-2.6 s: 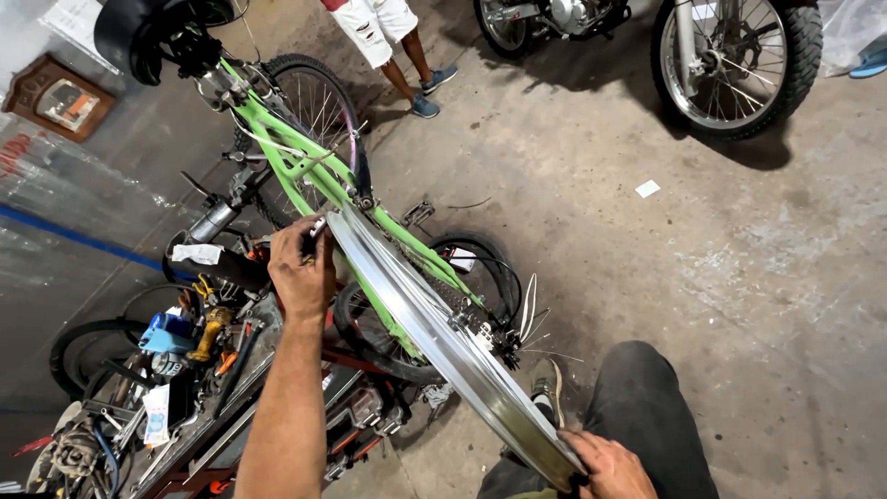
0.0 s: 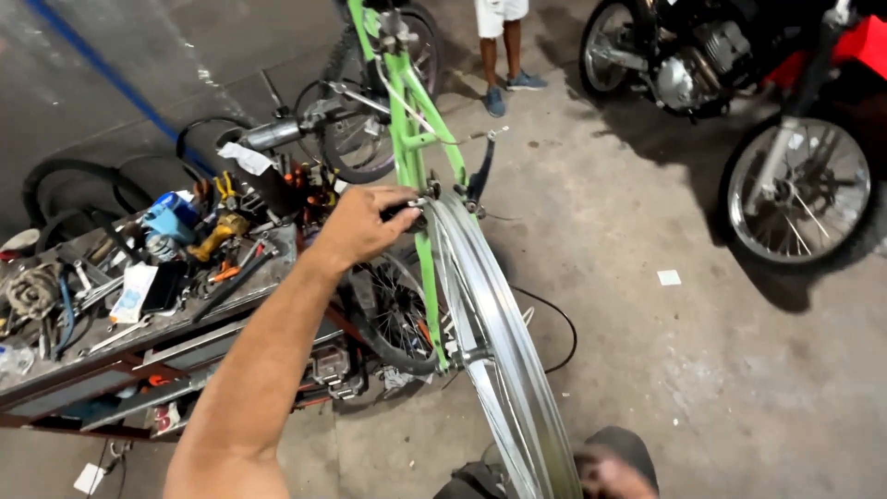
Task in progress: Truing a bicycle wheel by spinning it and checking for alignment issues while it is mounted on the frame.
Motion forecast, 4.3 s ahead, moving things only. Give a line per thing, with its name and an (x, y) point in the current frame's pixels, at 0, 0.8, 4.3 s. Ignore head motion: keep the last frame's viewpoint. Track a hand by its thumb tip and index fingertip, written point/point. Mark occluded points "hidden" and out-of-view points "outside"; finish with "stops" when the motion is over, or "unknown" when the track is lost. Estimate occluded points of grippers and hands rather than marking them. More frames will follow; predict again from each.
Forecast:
silver spoked bicycle wheel: (492, 353) (491, 353) (511, 356)
right hand: (625, 461)/(592, 446) outside/(554, 495) outside

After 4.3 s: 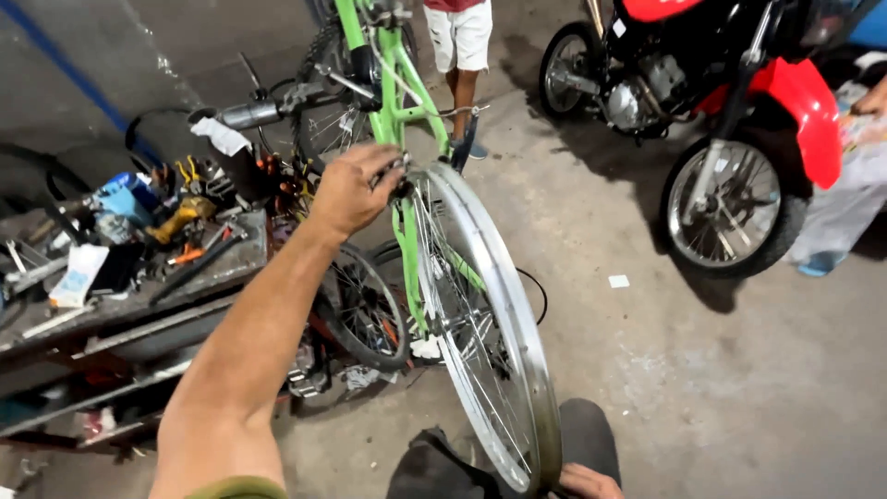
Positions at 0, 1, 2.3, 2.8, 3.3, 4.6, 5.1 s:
silver spoked bicycle wheel: (482, 330) (439, 306) (430, 303) (413, 298) (412, 301) (387, 298) (409, 296)
small round metal spoke wrench: (396, 164) (400, 215) hidden hidden hidden (436, 237) (432, 233)
left hand: (400, 174)/(400, 157) (411, 223)/(392, 195) (472, 268)/(471, 257) (480, 258)/(474, 251) (468, 253)/(465, 250) (453, 247)/(442, 224) (448, 241)/(434, 222)
right hand: outside/(538, 479) (450, 202)/(450, 196) (478, 294)/(504, 223) (457, 273)/(479, 206) (452, 275)/(471, 206) (432, 295)/(428, 262) (457, 300)/(448, 235)

